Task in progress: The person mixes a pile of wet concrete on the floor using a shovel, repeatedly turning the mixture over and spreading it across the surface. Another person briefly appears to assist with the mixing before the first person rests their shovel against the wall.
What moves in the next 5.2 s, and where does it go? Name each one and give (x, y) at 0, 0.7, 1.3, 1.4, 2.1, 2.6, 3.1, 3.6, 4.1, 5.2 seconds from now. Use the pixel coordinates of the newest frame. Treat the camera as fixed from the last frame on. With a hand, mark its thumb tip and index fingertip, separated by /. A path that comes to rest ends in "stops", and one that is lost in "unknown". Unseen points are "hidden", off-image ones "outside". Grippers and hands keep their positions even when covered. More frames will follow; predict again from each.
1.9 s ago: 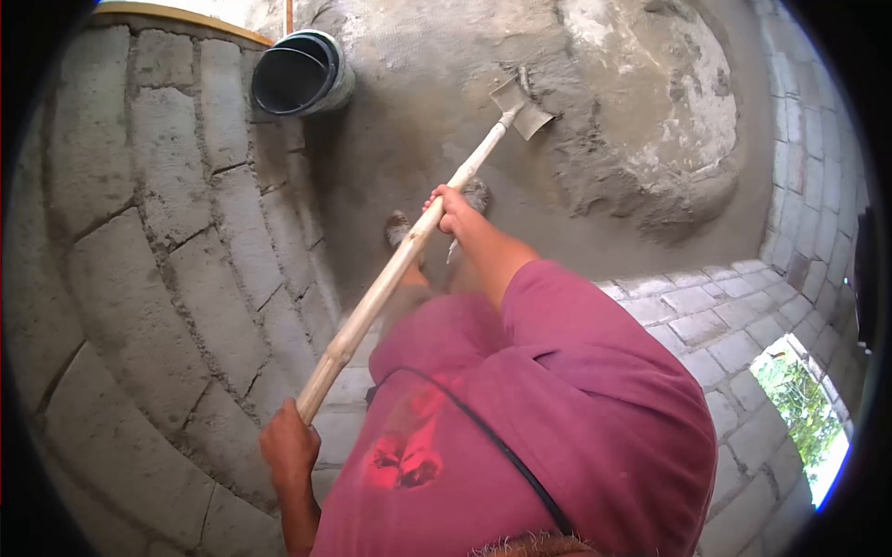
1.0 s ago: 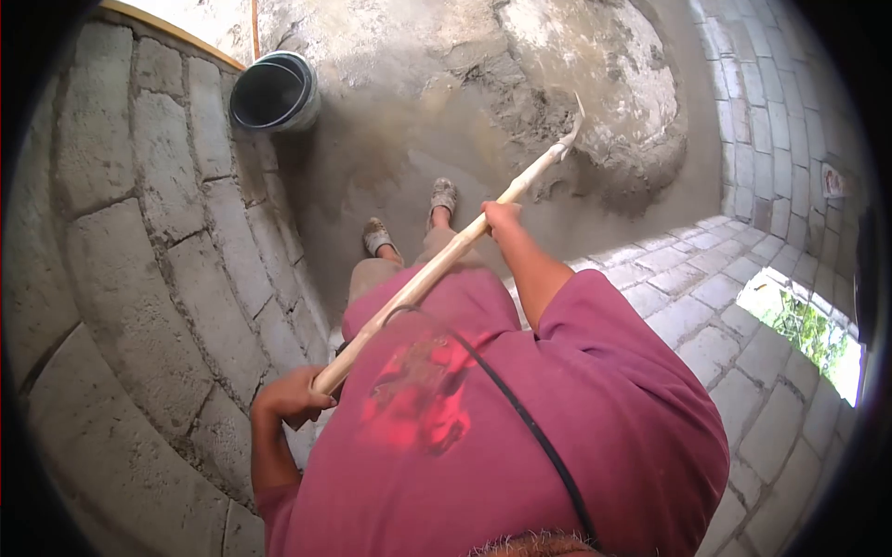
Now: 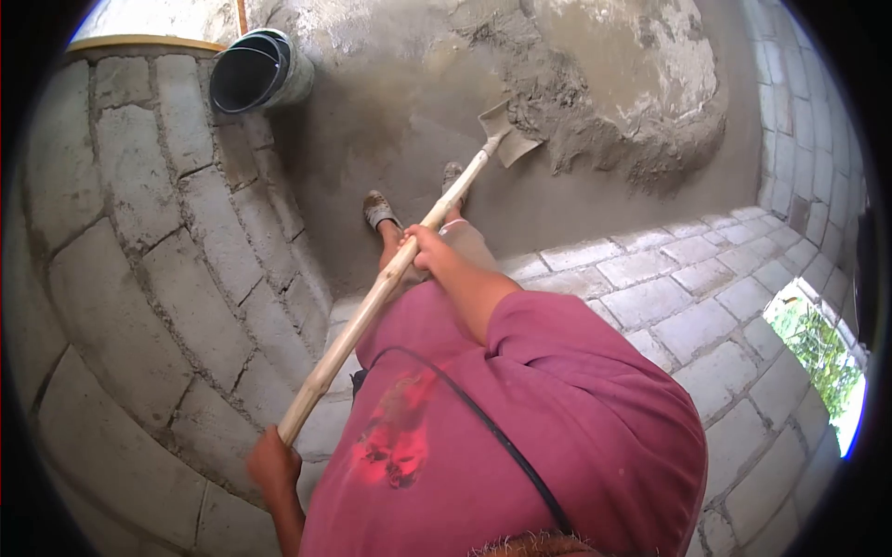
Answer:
long wooden-handled shovel: (407, 255) (464, 253) (385, 259) (363, 255) (341, 113) (309, 54) outside outside outside outside
left hand: (285, 450)/(277, 440) (321, 430)/(318, 412) (264, 421)/(259, 411) (253, 433)/(248, 424) (186, 363)/(181, 348) (105, 295)/(104, 272) unknown
right hand: (404, 229)/(407, 232) (476, 218)/(485, 218) (422, 200)/(426, 204) (394, 201)/(398, 207) (347, 113)/(349, 116) (347, 56)/(353, 59) outside outside outside outside

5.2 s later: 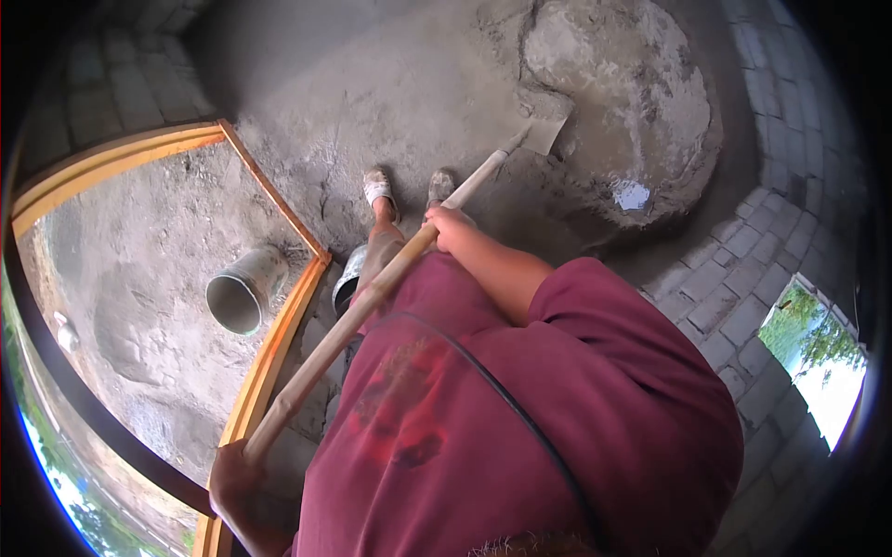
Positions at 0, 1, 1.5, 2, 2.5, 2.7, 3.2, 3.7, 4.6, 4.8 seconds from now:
long wooden-handled shovel: (415, 246) (394, 254) (429, 257) (395, 240) (293, 172) (297, 146) (319, 97) (307, 54) (290, 1) outside
left hand: (259, 465)/(253, 452) (219, 455)/(218, 450) (228, 423)/(226, 412) (189, 390)/(188, 368) (107, 380)/(103, 370) (94, 349)/(92, 340) (85, 247)/(87, 241) (87, 180)/(99, 168) unknown
right hand: (425, 212)/(429, 214) (399, 229)/(397, 232) (445, 227)/(446, 230) (439, 212)/(443, 217) (319, 159)/(320, 160) (316, 141)/(317, 143) (355, 103)/(353, 108) (386, 62)/(403, 73) (309, 20)/(308, 25) (346, 7)/(345, 11)

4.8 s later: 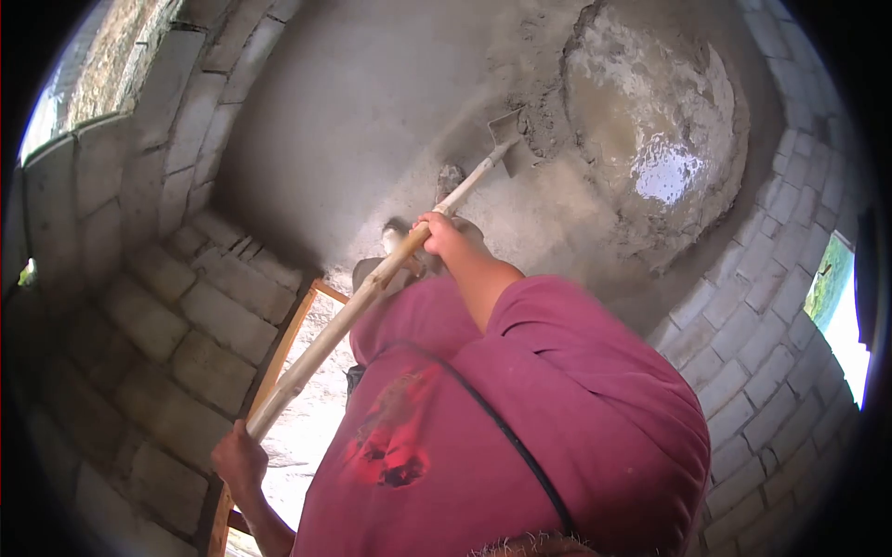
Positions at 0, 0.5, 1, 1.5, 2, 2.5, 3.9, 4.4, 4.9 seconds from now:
long wooden-handled shovel: (407, 246) (424, 243) (338, 226) (295, 176) (352, 123) (384, 98) (367, 3) (413, 20) outside
left hand: (244, 442)/(243, 437) (250, 421)/(248, 402) (172, 380)/(167, 362) (107, 359)/(106, 355) (108, 276)/(110, 274) (127, 227)/(143, 215) (90, 82)/(95, 77) (140, 36)/(157, 36) unknown
right hand: (418, 213)/(418, 215) (459, 207)/(477, 210) (395, 187)/(403, 186) (320, 162)/(325, 165) (377, 121)/(379, 122) (467, 103)/(483, 113) (393, 17)/(396, 21) (484, 66)/(504, 89) (388, 4)/(388, 9)

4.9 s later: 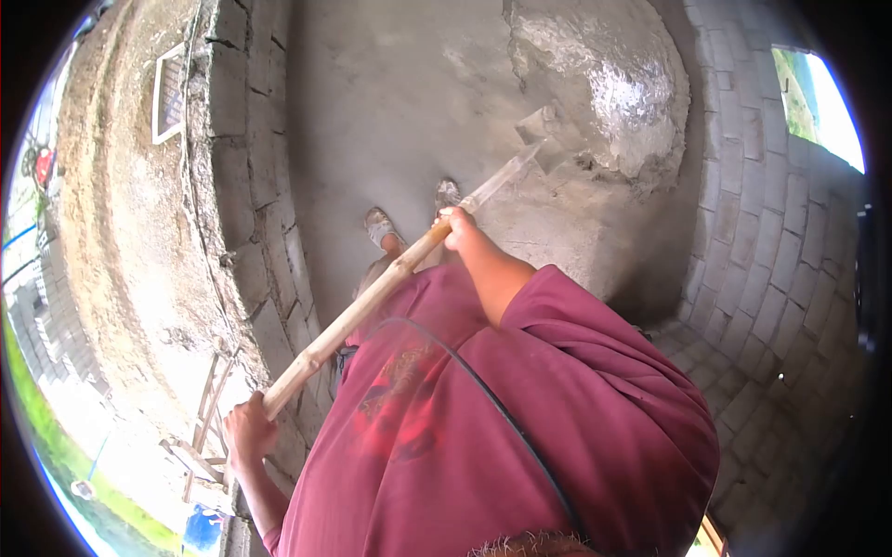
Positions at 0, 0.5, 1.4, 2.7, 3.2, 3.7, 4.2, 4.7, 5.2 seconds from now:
long wooden-handled shovel: (424, 246) (353, 206) (464, 165) (361, 172) (447, 197) (520, 225) (511, 222) (364, 210) (423, 211)
left hand: (268, 422)/(262, 406) (203, 433)/(203, 427) (248, 255)/(250, 236) (143, 329)/(143, 316) (251, 369)/(250, 353) (347, 328)/(345, 304) (310, 292)/(312, 271) (194, 411)/(186, 397) (242, 387)/(243, 372)
right hand: (440, 207)/(443, 211) (350, 192)/(353, 192) (474, 162)/(473, 165) (365, 162)/(367, 167) (445, 183)/(446, 186) (530, 211)/(537, 220) (532, 206)/(531, 209) (364, 193)/(367, 197) (418, 199)/(416, 202)

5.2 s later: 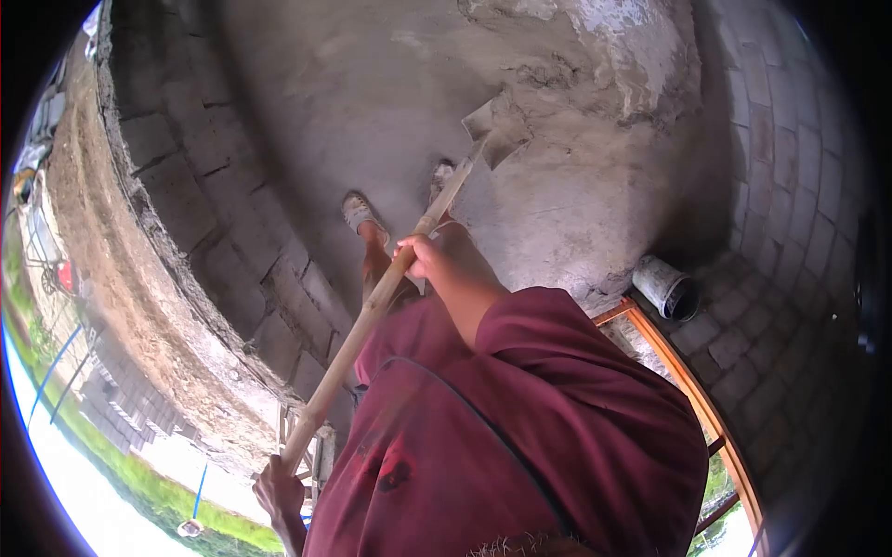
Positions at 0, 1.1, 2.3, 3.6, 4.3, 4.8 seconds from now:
long wooden-handled shovel: (397, 269) (532, 258) (265, 248) (236, 133) (191, 123) (213, 70)
left hand: (285, 477)/(281, 468) (371, 385)/(368, 366) (205, 475)/(202, 468) (121, 335)/(121, 323) (65, 322)/(64, 317) (59, 275)/(60, 264)
right hand: (397, 242)/(399, 241) (563, 214)/(574, 221) (276, 221)/(282, 220) (295, 96)/(306, 98) (218, 113)/(225, 114) (247, 61)/(252, 63)

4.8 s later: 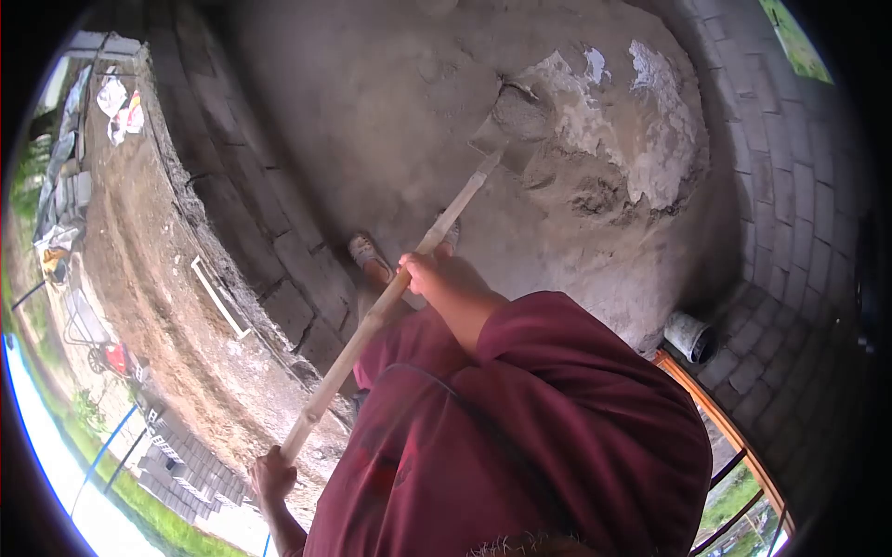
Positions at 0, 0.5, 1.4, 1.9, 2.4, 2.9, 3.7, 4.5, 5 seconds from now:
long wooden-handled shovel: (393, 290) (389, 259) (303, 213) (384, 214) (518, 227) (395, 205) (367, 233) (576, 243) (479, 225)
left hand: (291, 470)/(283, 460) (254, 412)/(255, 397) (157, 359)/(155, 348) (200, 348)/(200, 337) (330, 290)/(335, 271) (182, 283)/(189, 273) (179, 371)/(177, 359) (451, 282)/(452, 265) (276, 264)/(281, 247)
right hand: (398, 260)/(401, 261) (424, 219)/(434, 220) (314, 194)/(320, 196) (394, 197)/(398, 197) (553, 216)/(551, 225) (429, 188)/(426, 195) (368, 218)/(370, 221) (602, 235)/(598, 243) (516, 212)/(514, 216)

